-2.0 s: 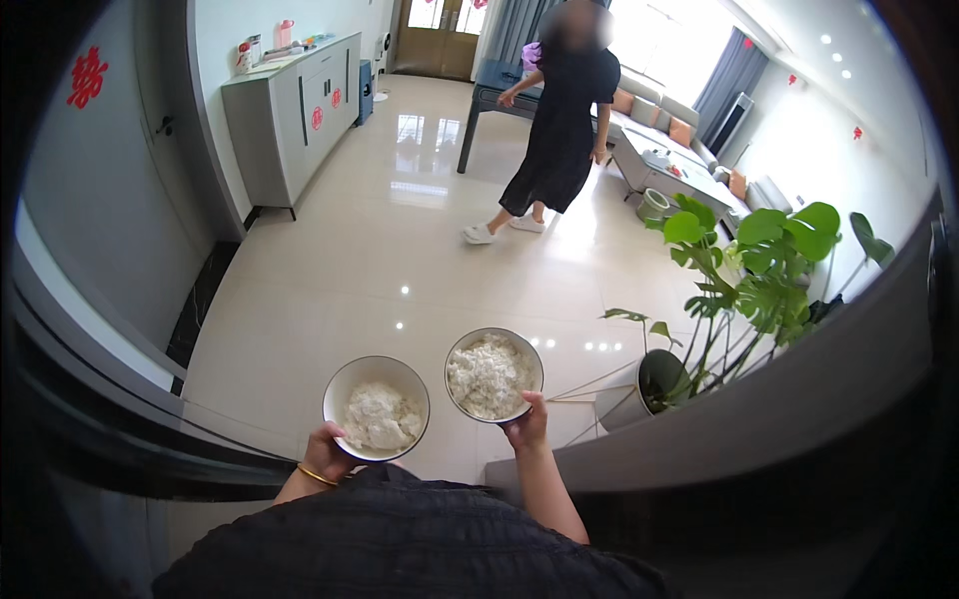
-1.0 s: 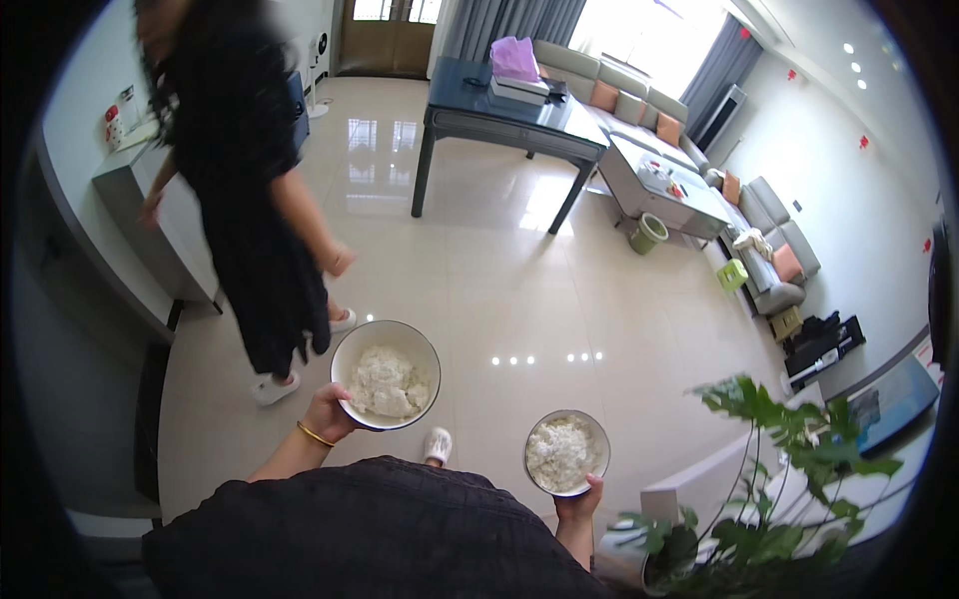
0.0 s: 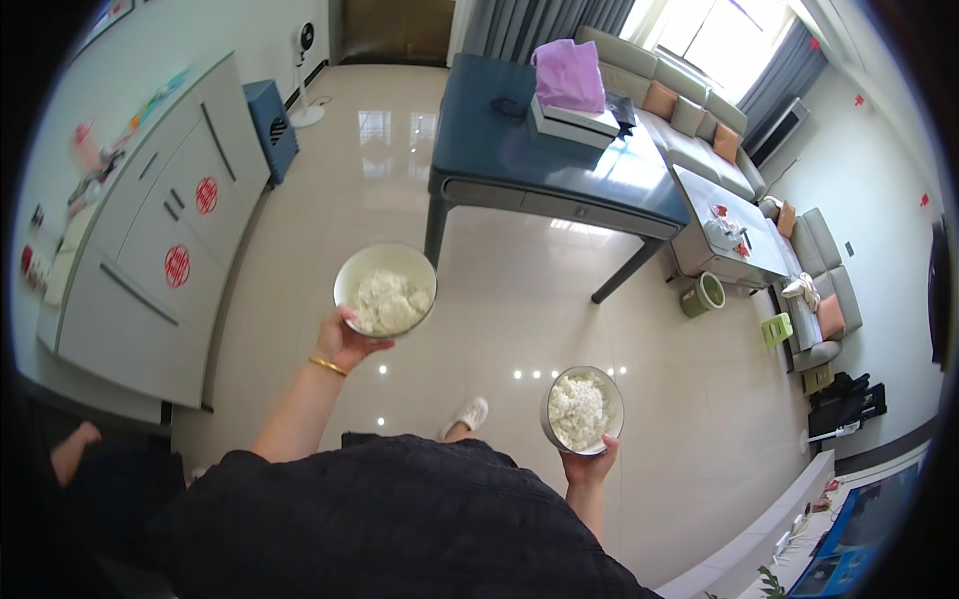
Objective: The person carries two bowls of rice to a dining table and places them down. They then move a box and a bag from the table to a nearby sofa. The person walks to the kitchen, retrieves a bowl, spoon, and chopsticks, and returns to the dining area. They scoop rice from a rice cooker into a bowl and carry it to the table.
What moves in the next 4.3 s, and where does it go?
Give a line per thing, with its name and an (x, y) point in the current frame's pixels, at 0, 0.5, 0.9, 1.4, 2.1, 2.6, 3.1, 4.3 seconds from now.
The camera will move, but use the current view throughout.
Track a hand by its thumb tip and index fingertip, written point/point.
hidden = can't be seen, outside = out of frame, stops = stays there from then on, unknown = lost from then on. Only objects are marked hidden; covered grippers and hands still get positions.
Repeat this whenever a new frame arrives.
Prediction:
white bowl of rice: (385, 291) (460, 174) (469, 154) (468, 160) (493, 126) stops
white bowl of rice: (583, 410) (611, 229) (604, 173) (604, 169) (608, 157) stops
white shoe box: (575, 124) (575, 124) (575, 124) (575, 124) (570, 139) (564, 149) (575, 140) (677, 151)
purple plastic bag: (569, 78) (569, 78) (569, 78) (569, 78) (569, 78) (569, 78) (571, 84) (672, 107)
black shopping bag: (620, 114) (620, 114) (620, 114) (620, 114) (620, 114) (620, 114) (621, 119) (687, 181)
black headband: (509, 108) (509, 108) (509, 108) (509, 108) (509, 108) (491, 113) (503, 123) (636, 131)
left hand: (353, 311)/(380, 292) (438, 186)/(448, 183) (454, 162)/(457, 165) (457, 163)/(456, 170) (518, 93)/(510, 109) (504, 119)/(497, 121) (520, 123)/(521, 128) (649, 130)/(643, 135)
right hand: (608, 435)/(592, 407) (627, 269)/(612, 262) (617, 206)/(608, 210) (612, 202)/(605, 206) (613, 134)/(608, 149) (607, 147)/(610, 141) (610, 128)/(597, 142) (695, 146)/(684, 153)

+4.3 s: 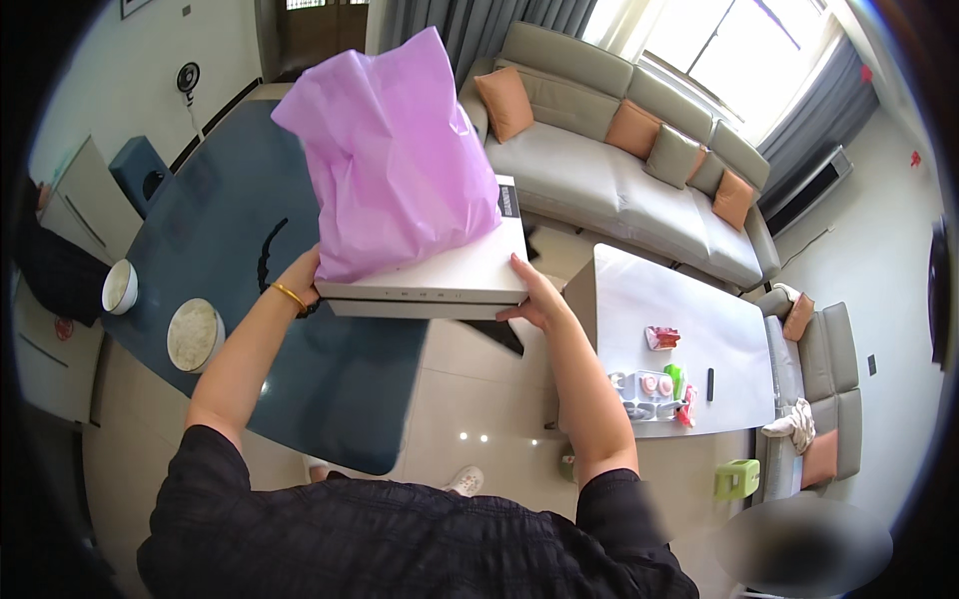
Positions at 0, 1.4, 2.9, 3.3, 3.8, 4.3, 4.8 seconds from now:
white shoe box: (427, 279) (602, 100) (620, 112) (620, 112) hidden hidden hidden
purple plastic bag: (397, 162) (602, 56) (592, 101) (592, 101) hidden hidden hidden
black shopping bag: (502, 329) (605, 132) (619, 146) (649, 141) (647, 148) hidden hidden
black headband: (271, 258) (535, 59) (538, 124) hidden hidden hidden hidden
green tissue pack: (674, 379) (674, 379) (674, 379) (674, 379) (674, 379) (674, 379) (694, 354)
left hand: (334, 236)/(350, 240) (575, 68)/(563, 72) (542, 136)/(540, 137) (624, 153)/(629, 145) (656, 170)/(645, 164) (686, 285)/(691, 292) (692, 338)/(686, 349)
right hand: (513, 254)/(503, 262) (639, 105)/(630, 109) (631, 126)/(631, 130) (639, 98)/(649, 92) (642, 286)/(641, 297) (643, 378)/(631, 379) (678, 344)/(668, 353)

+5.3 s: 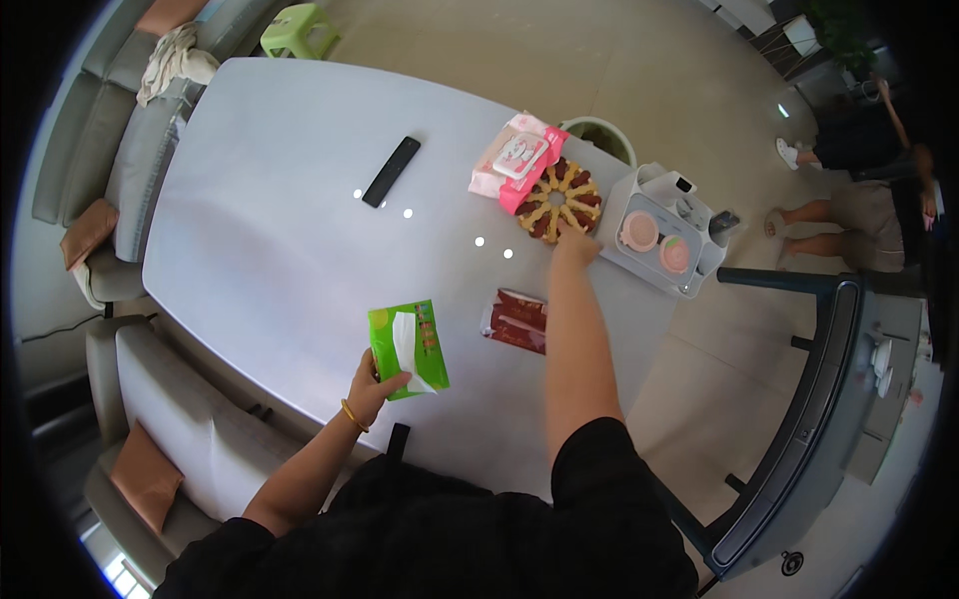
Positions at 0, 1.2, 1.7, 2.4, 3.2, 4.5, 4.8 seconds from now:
green tissue pack: (408, 349) (509, 386) stops
red snack packet: (517, 320) (654, 437) (772, 508) (804, 442) (814, 455) (823, 465) (823, 465)
round wooden trivet: (557, 199) (752, 568) (806, 500) (829, 444) stops
round wooden trivet: hidden (744, 569) (802, 502) (812, 481) (836, 456) hidden hidden
left hand: (407, 373)/(392, 345) (637, 441)/(655, 438) (796, 500)/(810, 486) (814, 449)/(824, 439) (826, 462)/(831, 445) (792, 394)/(810, 365) (792, 403)/(810, 374)
right hand: (561, 216)/(583, 234) (740, 574)/(751, 567) (803, 506)/(808, 497) (802, 497)/(800, 495) (823, 477)/(820, 481) (802, 483)/(803, 489) (796, 503)/(799, 506)

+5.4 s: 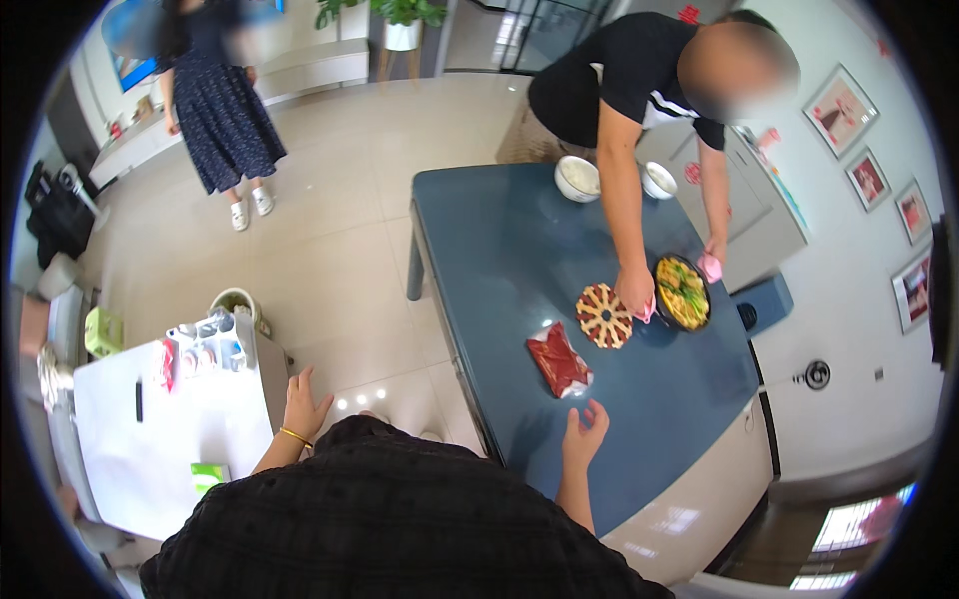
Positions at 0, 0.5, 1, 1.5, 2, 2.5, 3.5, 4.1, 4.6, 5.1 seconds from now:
left hand: (329, 398)/(310, 367) (295, 353)/(278, 329) (264, 231)/(257, 210) (313, 121)/(309, 107) (358, 70)/(355, 61) (443, 31)/(443, 24) (492, 11)/(487, 11) (484, 6)/(479, 6) outside outside
right hand: (573, 412)/(592, 401) (469, 308)/(482, 294) (404, 215)/(423, 205) (430, 124)/(444, 119) (436, 60)/(447, 57) (500, 49)/(510, 51) (541, 36)/(543, 39) (504, 5)/(505, 6) (503, 2)/(505, 3) outside

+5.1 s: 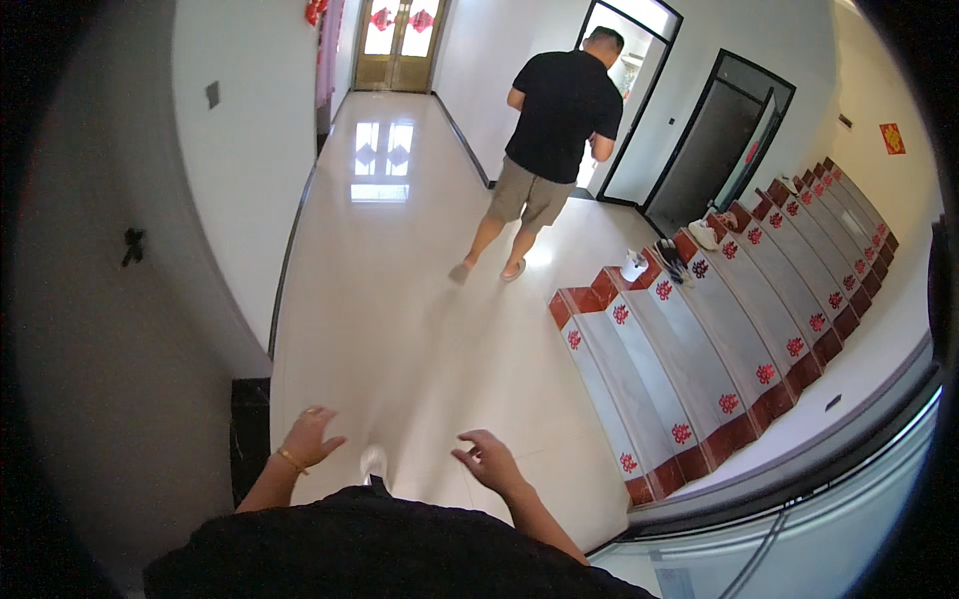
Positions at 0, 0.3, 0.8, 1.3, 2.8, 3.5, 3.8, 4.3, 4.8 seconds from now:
left hand: (343, 441)/(334, 413) (341, 328)/(332, 310) (503, 219)/(504, 210) (488, 188)/(481, 184) (580, 121)/(585, 118) (548, 113)/(545, 111) (563, 104)/(564, 101) (561, 104)/(560, 102) (569, 98)/(570, 97)
right hand: (454, 452)/(461, 439) (515, 349)/(524, 347) (593, 280)/(600, 282) (573, 186)/(576, 187) (619, 158)/(622, 159) (581, 115)/(582, 116) (592, 121)/(594, 122) (584, 106)/(584, 106) (592, 112)/(594, 114)

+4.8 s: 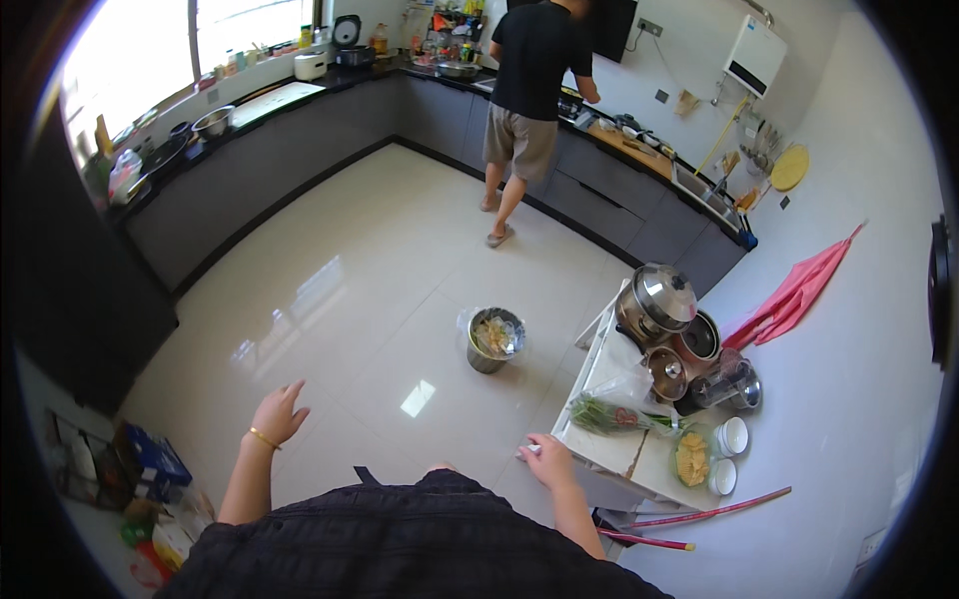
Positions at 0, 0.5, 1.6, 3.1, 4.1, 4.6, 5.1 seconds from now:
left hand: (307, 411)/(300, 382) (375, 253)/(378, 235) (546, 147)/(555, 141) (608, 126)/(591, 129) (603, 130)/(599, 132) (605, 127)/(599, 122) (619, 116)/(612, 117)
right hand: (521, 450)/(529, 439) (540, 296)/(549, 294) (589, 209)/(596, 210) (653, 154)/(654, 156) (636, 144)/(639, 148) (638, 142)/(636, 142) (636, 129)/(634, 129)

